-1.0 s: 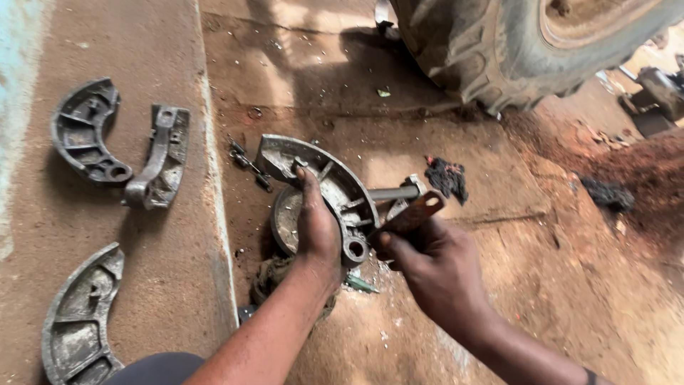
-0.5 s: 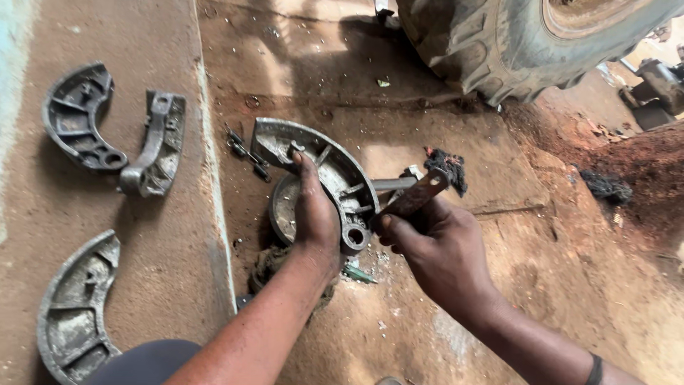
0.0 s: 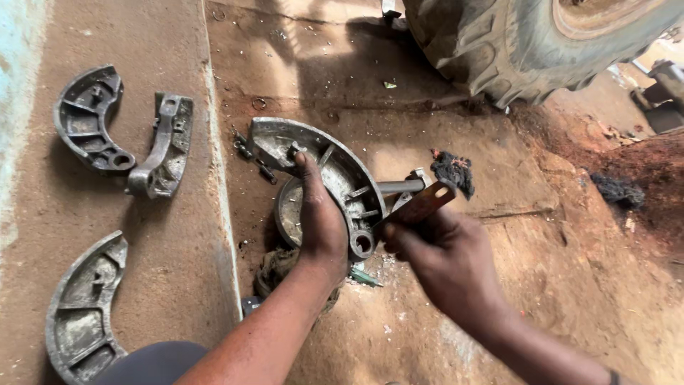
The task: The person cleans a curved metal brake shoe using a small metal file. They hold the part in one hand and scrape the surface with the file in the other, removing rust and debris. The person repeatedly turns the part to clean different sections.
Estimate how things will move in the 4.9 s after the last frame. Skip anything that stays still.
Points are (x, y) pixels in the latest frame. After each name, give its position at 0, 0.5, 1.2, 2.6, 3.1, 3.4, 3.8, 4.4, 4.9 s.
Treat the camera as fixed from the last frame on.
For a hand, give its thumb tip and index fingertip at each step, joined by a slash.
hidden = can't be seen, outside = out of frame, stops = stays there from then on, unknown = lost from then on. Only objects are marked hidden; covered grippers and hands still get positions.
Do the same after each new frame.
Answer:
curved metal brake shoe: (333, 173) (332, 182) (342, 177) (353, 187) (346, 183) (353, 181) (380, 186) (368, 184) (369, 184)
flat rusty metal file: (418, 206) (403, 223) (401, 232) (409, 242) (404, 250) (408, 229) (399, 250) (410, 246) (411, 246)
left hand: (298, 164)/(309, 164) (303, 166)/(307, 165) (310, 159)/(314, 162) (320, 160)/(372, 170) (305, 157)/(352, 163) (316, 162)/(330, 156) (369, 166)/(378, 150) (349, 172)/(346, 146) (344, 173)/(347, 152)
right hand: (393, 230)/(387, 226) (381, 247)/(377, 243) (379, 253)/(374, 248) (386, 262)/(384, 259) (381, 270)/(378, 262) (384, 257)/(381, 259) (385, 279)/(377, 267) (388, 265)/(388, 269) (392, 262)/(389, 266)

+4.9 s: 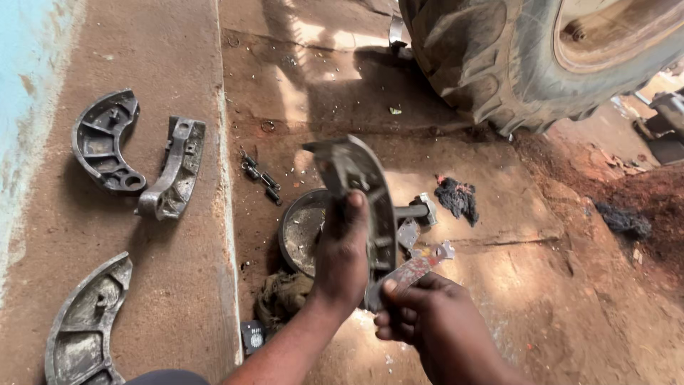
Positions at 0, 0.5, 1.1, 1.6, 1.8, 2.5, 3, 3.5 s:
curved metal brake shoe: (372, 207) (365, 206) (357, 208) (346, 207) (342, 222) (357, 213) (359, 221) (356, 211)
flat rusty metal file: (413, 271) (411, 281) (443, 241) (461, 230) (455, 228) (383, 296) (425, 249) (425, 241)
left hand: (347, 197)/(350, 174) (350, 185)/(367, 192) (380, 204)/(344, 208) (357, 208)/(353, 215) (336, 198)/(350, 202) (362, 201)/(352, 209) (343, 197)/(359, 187) (323, 185)/(371, 186)
right hand: (393, 286)/(390, 291) (385, 296)/(381, 287) (426, 245)/(415, 255) (441, 231)/(426, 233) (436, 235)/(421, 238) (388, 293)/(381, 283) (417, 251)/(407, 258) (402, 255)/(397, 253)

